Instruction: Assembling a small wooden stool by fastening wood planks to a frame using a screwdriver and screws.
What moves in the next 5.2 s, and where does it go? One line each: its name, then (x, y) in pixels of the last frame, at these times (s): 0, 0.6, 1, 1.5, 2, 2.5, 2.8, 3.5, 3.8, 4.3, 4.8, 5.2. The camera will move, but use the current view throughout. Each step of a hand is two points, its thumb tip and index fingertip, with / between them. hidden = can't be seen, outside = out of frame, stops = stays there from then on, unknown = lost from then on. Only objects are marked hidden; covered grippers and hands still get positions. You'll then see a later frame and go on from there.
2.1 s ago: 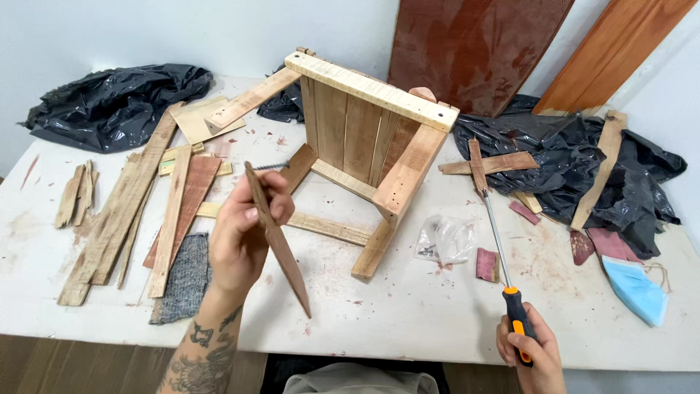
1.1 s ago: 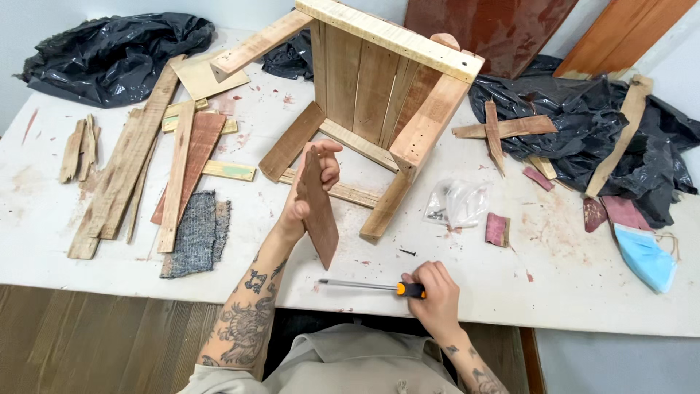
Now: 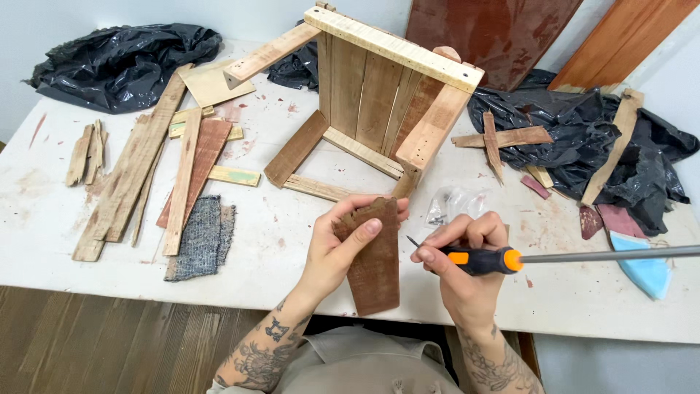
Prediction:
reddish-brown wooden plank: (372, 258) (375, 240) (373, 235) (374, 236) (376, 235) (373, 243) (372, 247) (368, 256) (367, 257) (371, 259) stops
screwdriver with orange and black handle: (552, 258) (559, 249) (555, 241) (555, 245) (558, 253) (560, 250) (560, 233) (513, 299) (502, 298) (506, 299) (514, 304) (511, 300)
small black screw: (415, 243) (410, 227) (406, 224) (407, 224) (407, 223) (410, 227) (412, 230) (402, 216) (403, 217) (408, 216) stops
left hand: (378, 224)/(382, 205) (388, 236)/(401, 210) (386, 233)/(397, 208) (385, 233)/(397, 206) (389, 232)/(401, 205) (399, 232)/(416, 225) (398, 221)/(412, 219) (382, 212)/(401, 201) (387, 213)/(400, 201) (394, 214)/(406, 201) (401, 214)/(411, 200) (394, 214)/(405, 200)
right hand: (422, 250)/(470, 251) (421, 232)/(465, 241) (415, 223)/(459, 238) (416, 221)/(459, 238) (414, 223)/(458, 240) (410, 228)/(454, 242) (436, 230)/(468, 244) (545, 339)/(544, 314) (533, 335)/(532, 314) (539, 335)/(537, 315) (560, 346)/(550, 322) (551, 334)/(542, 321)

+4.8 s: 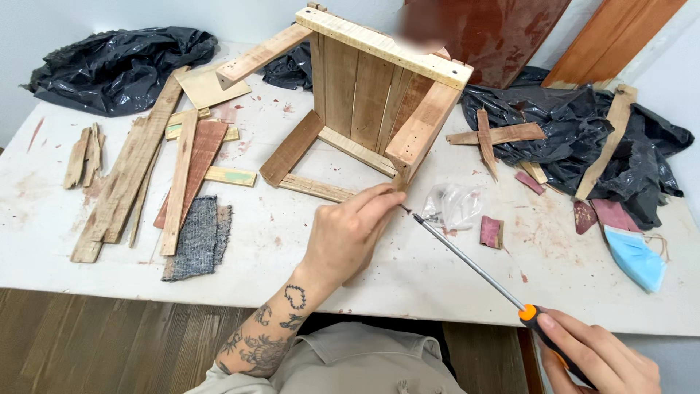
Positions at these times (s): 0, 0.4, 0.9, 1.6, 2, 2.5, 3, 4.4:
reddish-brown wooden plank: (366, 254) (364, 255) (365, 251) (366, 230) (369, 227) (372, 228) (371, 229) (379, 232)
screwdriver with orange and black handle: (506, 295) (502, 291) (498, 291) (502, 295) (502, 294) (511, 298) (507, 302) (518, 304)
left hand: (392, 209)/(402, 195) (386, 208)/(396, 195) (386, 210)/(398, 197) (384, 232)/(372, 182) (378, 222)/(383, 191) (382, 226)/(388, 193) (382, 226)/(387, 193) (391, 228)/(396, 197)
right hand: (552, 336)/(541, 312) (542, 324)/(533, 311) (540, 320)/(527, 308) (552, 322)/(533, 312) (553, 325)/(536, 313) (545, 349)/(544, 311) (550, 348)/(522, 306) (568, 348)/(543, 312)

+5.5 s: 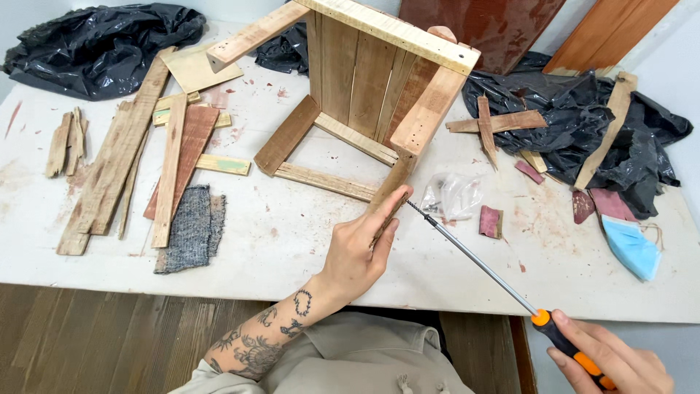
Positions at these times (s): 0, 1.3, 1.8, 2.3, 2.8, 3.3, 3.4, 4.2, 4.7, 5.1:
left hand: (394, 222)/(401, 188) (393, 224)/(405, 192) (392, 223)/(403, 191) (412, 227)/(405, 192) (409, 219)/(400, 193) (410, 221)/(401, 198) (412, 220)/(403, 197) (410, 215)/(400, 195) (412, 216)/(403, 195) (413, 211)/(404, 193)
right hand: (557, 343)/(557, 311) (566, 350)/(559, 317) (566, 335)/(531, 312) (546, 349)/(551, 301) (549, 352)/(548, 318) (536, 347)/(555, 320) (550, 341)/(561, 317) (548, 351)/(526, 331) (544, 363)/(545, 324) (546, 347)/(548, 319)

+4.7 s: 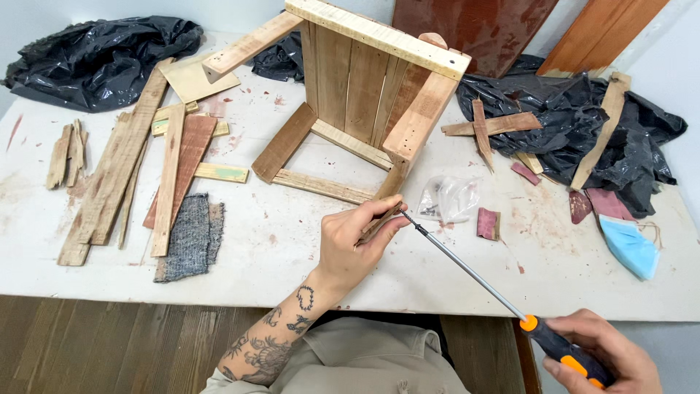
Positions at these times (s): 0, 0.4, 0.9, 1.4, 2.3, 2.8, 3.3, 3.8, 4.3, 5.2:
screwdriver with orange and black handle: (513, 309) (509, 306) (510, 303) (512, 299) (512, 303) (510, 295) (505, 292) (515, 293) (513, 292) (532, 294)
small black screw: (409, 218) (411, 213) (407, 211) (404, 210) (406, 211) (406, 202) (407, 202) (404, 200) (401, 199) (421, 209)
left hand: (405, 220)/(396, 200) (407, 214)/(398, 197) (404, 214)/(393, 196) (400, 211)/(390, 195) (406, 215)/(392, 199) (395, 201)/(391, 190) (392, 203)/(390, 191) (405, 205)/(389, 187) (398, 220)/(386, 176) (424, 203)/(396, 205)
right hand: (543, 364)/(543, 325) (544, 348)/(545, 320) (556, 342)/(529, 312) (546, 339)/(549, 314) (560, 340)/(544, 325) (541, 326)/(541, 308) (530, 338)/(536, 311) (541, 347)/(543, 304) (543, 340)/(554, 305) (573, 349)/(576, 309)

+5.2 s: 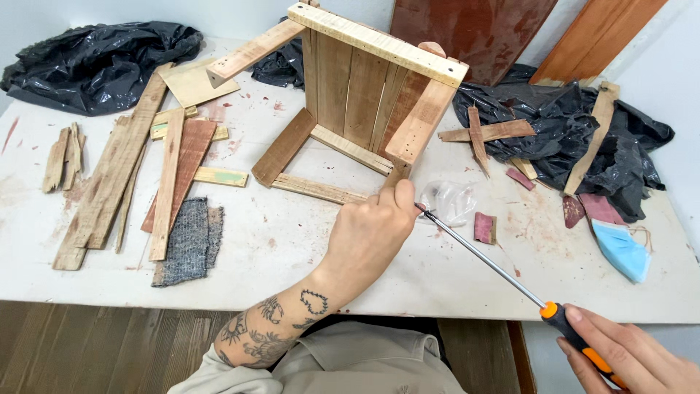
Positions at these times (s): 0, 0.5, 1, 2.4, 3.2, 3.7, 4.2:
small black screw: (421, 210) (423, 210) (424, 211) (421, 196) (417, 201) (420, 209) (419, 211)
left hand: (423, 205)/(396, 207) (415, 192)/(396, 214) (425, 206)/(397, 210) (386, 228)/(375, 217) (385, 228)/(361, 180) (398, 226)/(408, 191) (398, 227)/(406, 195)
right hand: (569, 348)/(572, 308) (579, 345)/(575, 301) (566, 351)/(567, 305) (565, 348)/(564, 307) (567, 351)/(562, 307) (573, 345)/(552, 314) (577, 337)/(568, 318)

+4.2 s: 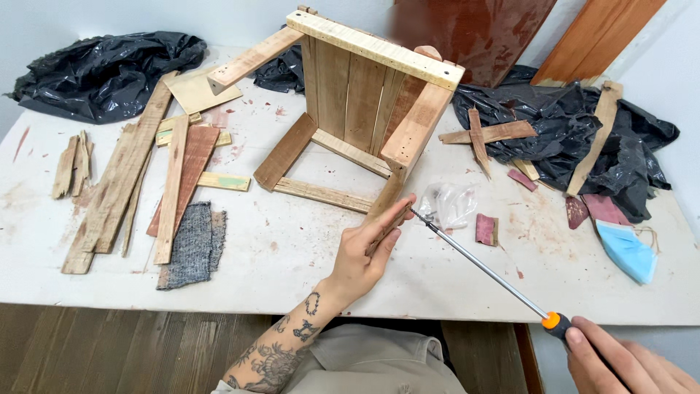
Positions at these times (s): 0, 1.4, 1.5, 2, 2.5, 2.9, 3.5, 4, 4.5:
reddish-brown wooden plank: (387, 230) (375, 233) (371, 232) (375, 239) (329, 251) hidden (347, 76) (338, 86) (338, 86)
screwdriver with orange and black handle: (528, 303) (527, 295) (524, 294) (519, 305) (546, 287) (505, 267) (540, 257) (508, 168) (508, 97)
small black screw: (418, 216) (406, 216) (402, 214) (410, 228) (337, 214) hidden (442, 100) stops
left hand: (397, 232)/(404, 200) (392, 231)/(399, 202) (388, 229)/(396, 199) (388, 235)/(400, 208) (337, 212)/(341, 181) (364, 150)/(384, 133) (410, 127)/(400, 121) (245, 9)/(233, 23) (236, 91)/(265, 96)
right hand: (581, 341)/(571, 322) (574, 322)/(571, 310) (553, 339)/(560, 310) (552, 355)/(551, 316) (545, 345)/(556, 326) (499, 318)/(511, 305) (476, 277)/(501, 288) (450, 194)/(455, 158) (475, 133)/(477, 101)

